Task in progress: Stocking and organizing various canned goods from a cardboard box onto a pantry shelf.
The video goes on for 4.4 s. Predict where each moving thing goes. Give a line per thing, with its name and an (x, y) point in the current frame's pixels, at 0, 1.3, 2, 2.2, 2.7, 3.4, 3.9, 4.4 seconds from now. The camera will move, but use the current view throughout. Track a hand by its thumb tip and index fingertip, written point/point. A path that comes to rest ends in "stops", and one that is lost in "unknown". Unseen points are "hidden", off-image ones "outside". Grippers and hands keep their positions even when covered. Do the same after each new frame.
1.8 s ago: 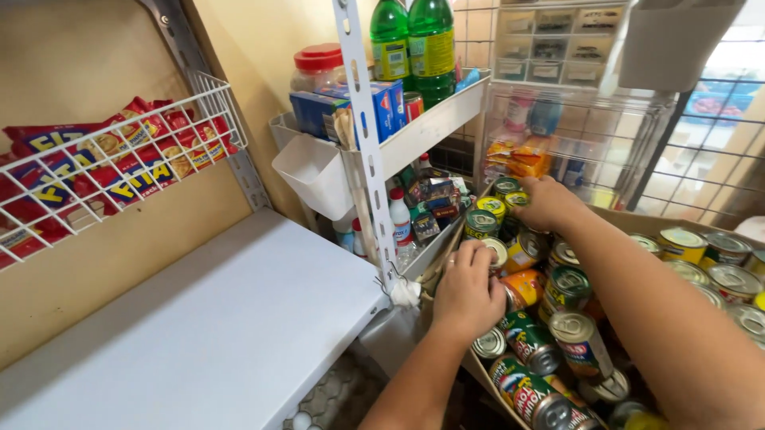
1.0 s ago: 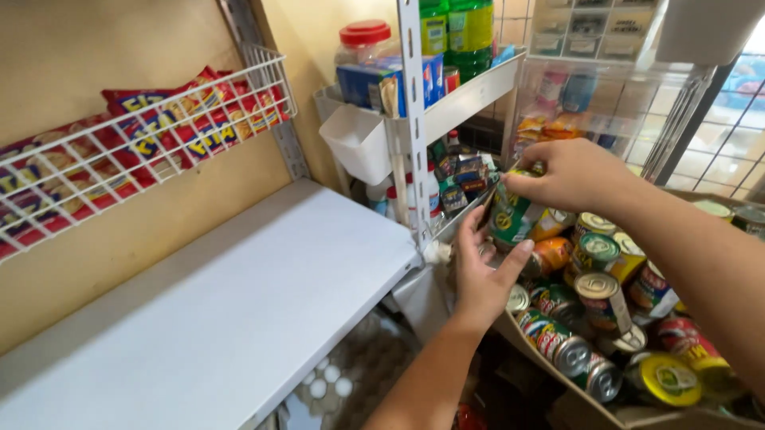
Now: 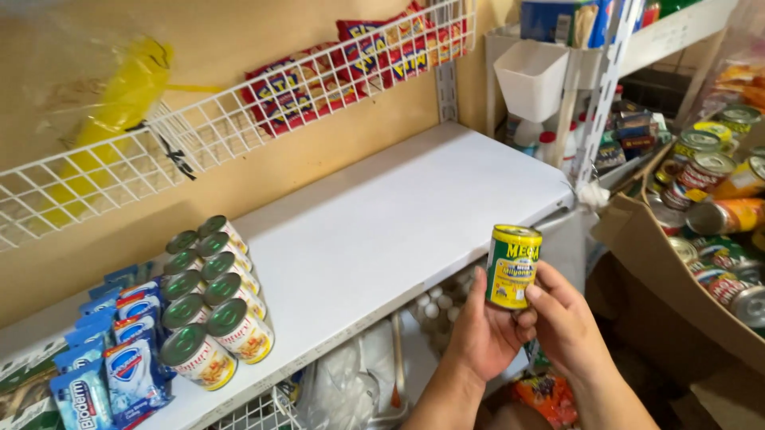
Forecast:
green and yellow Mega sardines can: (513, 268) (418, 216) (478, 257) (504, 276) (488, 295) (328, 286) (306, 291) (301, 295)
left hand: (475, 266)/(526, 275) (403, 238)/(434, 214) (449, 277)/(491, 271) (469, 293)/(521, 292) (443, 311)/(516, 322) (351, 355)/(330, 341) (343, 358)/(321, 342) (345, 362)/(310, 337)
right hand: (534, 289)/(519, 265) (451, 235)/(439, 204) (511, 269)/(487, 244) (542, 301)/(510, 261) (498, 343)/(484, 278) (334, 314)/(330, 267) (319, 319)/(315, 275) (320, 321)/(308, 290)

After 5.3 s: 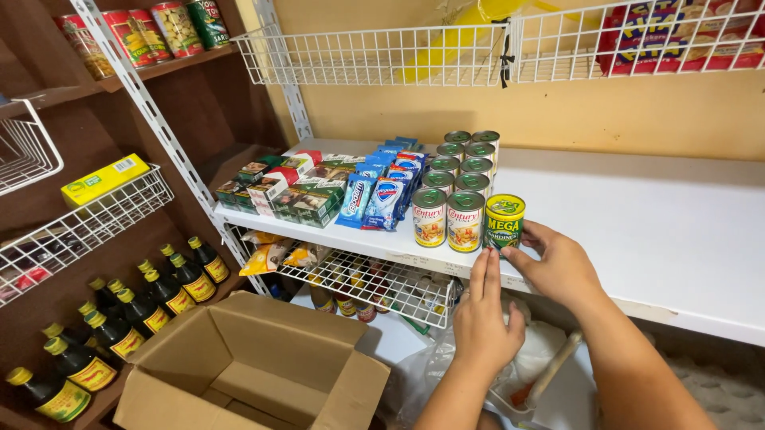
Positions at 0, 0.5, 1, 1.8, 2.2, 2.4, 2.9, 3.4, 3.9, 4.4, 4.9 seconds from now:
left hand: (513, 307)/(488, 251) (513, 308)/(486, 253) (513, 309)/(487, 254) (512, 308)/(488, 253) (509, 312)/(488, 255) (511, 316)/(488, 255) (691, 350)/(713, 295) outside unknown
right hand: (506, 251)/(517, 225) (505, 250)/(514, 226) (504, 254)/(515, 225) (505, 255)/(518, 226) (504, 258)/(516, 228) (510, 259)/(531, 216) outside unknown

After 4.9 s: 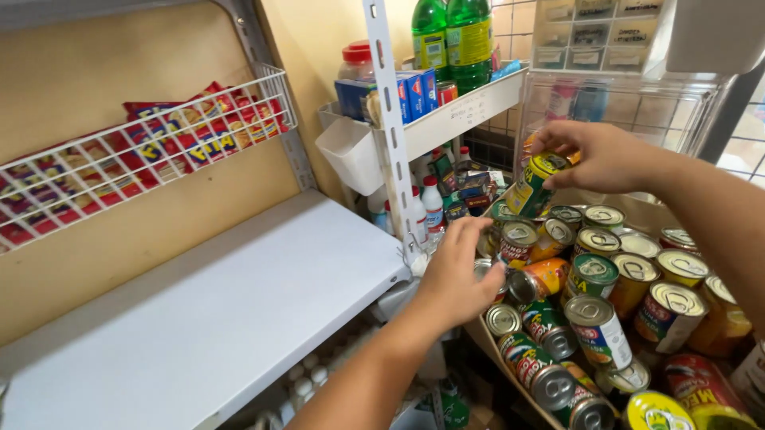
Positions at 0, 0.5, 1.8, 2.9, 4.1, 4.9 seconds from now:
green and yellow Mega sardines can: (535, 185) (509, 300) (516, 349) (493, 359) outside outside
left hand: (500, 266)/(486, 220) (464, 309)/(506, 302) (515, 387)/(480, 342) (493, 386)/(459, 336) outside outside
right hand: (546, 187)/(533, 153) (543, 290)/(494, 249) (523, 302)/(508, 294) (513, 299)/(498, 290) outside outside/(39, 407)

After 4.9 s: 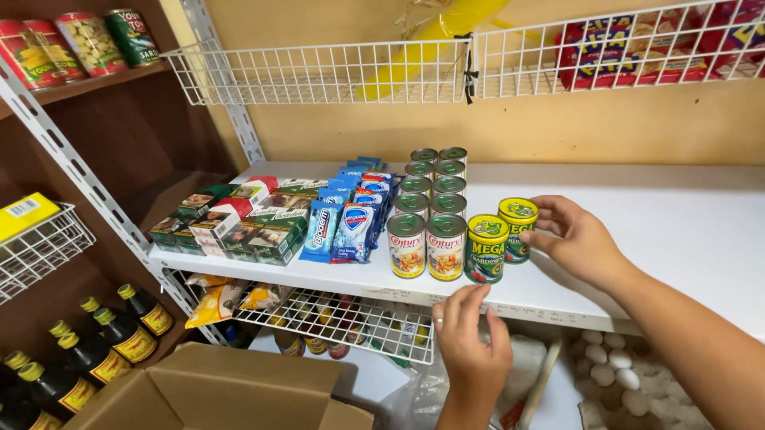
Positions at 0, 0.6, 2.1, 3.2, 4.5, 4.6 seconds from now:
green and yellow Mega sardines can: (516, 229) (491, 217) (491, 220) (505, 224) stops
left hand: (489, 312)/(486, 286) (488, 309)/(488, 287) (495, 319)/(495, 297) outside outside outside
right hand: (525, 235)/(530, 204) (504, 244)/(495, 216) (510, 251)/(504, 219) unknown

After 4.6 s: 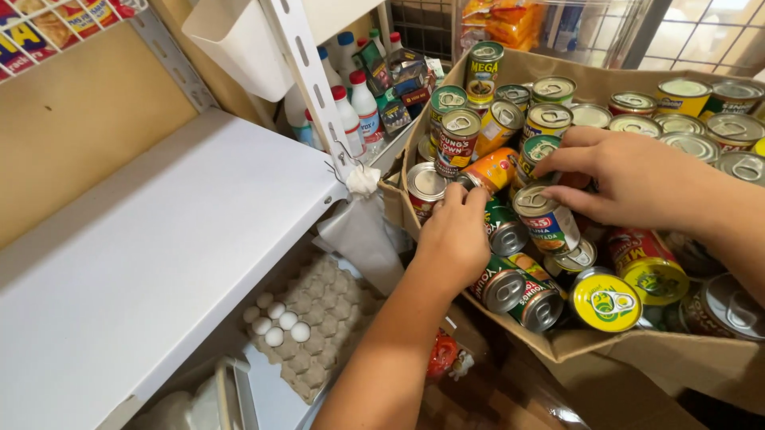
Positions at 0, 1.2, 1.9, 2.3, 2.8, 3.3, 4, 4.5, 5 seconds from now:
green and yellow Mega sardines can: (601, 300) (611, 289) (522, 387) (377, 403) outside outside outside outside outside
left hand: (475, 224)/(484, 197) (500, 231)/(500, 205) (459, 387)/(489, 346) (344, 417)/(387, 398) outside outside outside outside outside
right hand: (544, 201)/(535, 173) (644, 311)/(568, 273) (576, 392)/(494, 322) (450, 410)/(403, 358) (353, 414)/(325, 385) outside/(247, 410) outside outside outside

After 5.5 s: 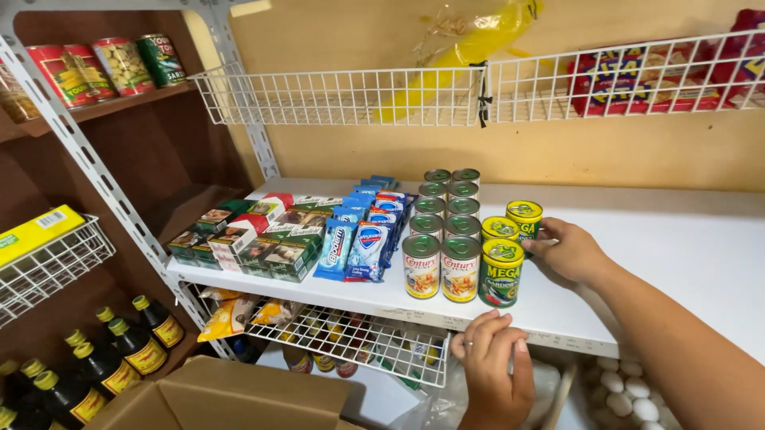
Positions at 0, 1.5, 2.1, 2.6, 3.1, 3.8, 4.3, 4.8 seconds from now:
green and yellow Mega sardines can: (522, 227) (498, 215) (501, 216) (502, 217) (502, 217) (502, 217) hidden hidden
left hand: (522, 345)/(522, 329) (531, 348)/(529, 338) (532, 349)/(530, 339) (537, 347)/(535, 338) outside/(756, 406) unknown
right hand: (526, 244)/(530, 227) (519, 241)/(511, 224) (522, 244)/(513, 228) (536, 258)/(530, 242) outside unknown

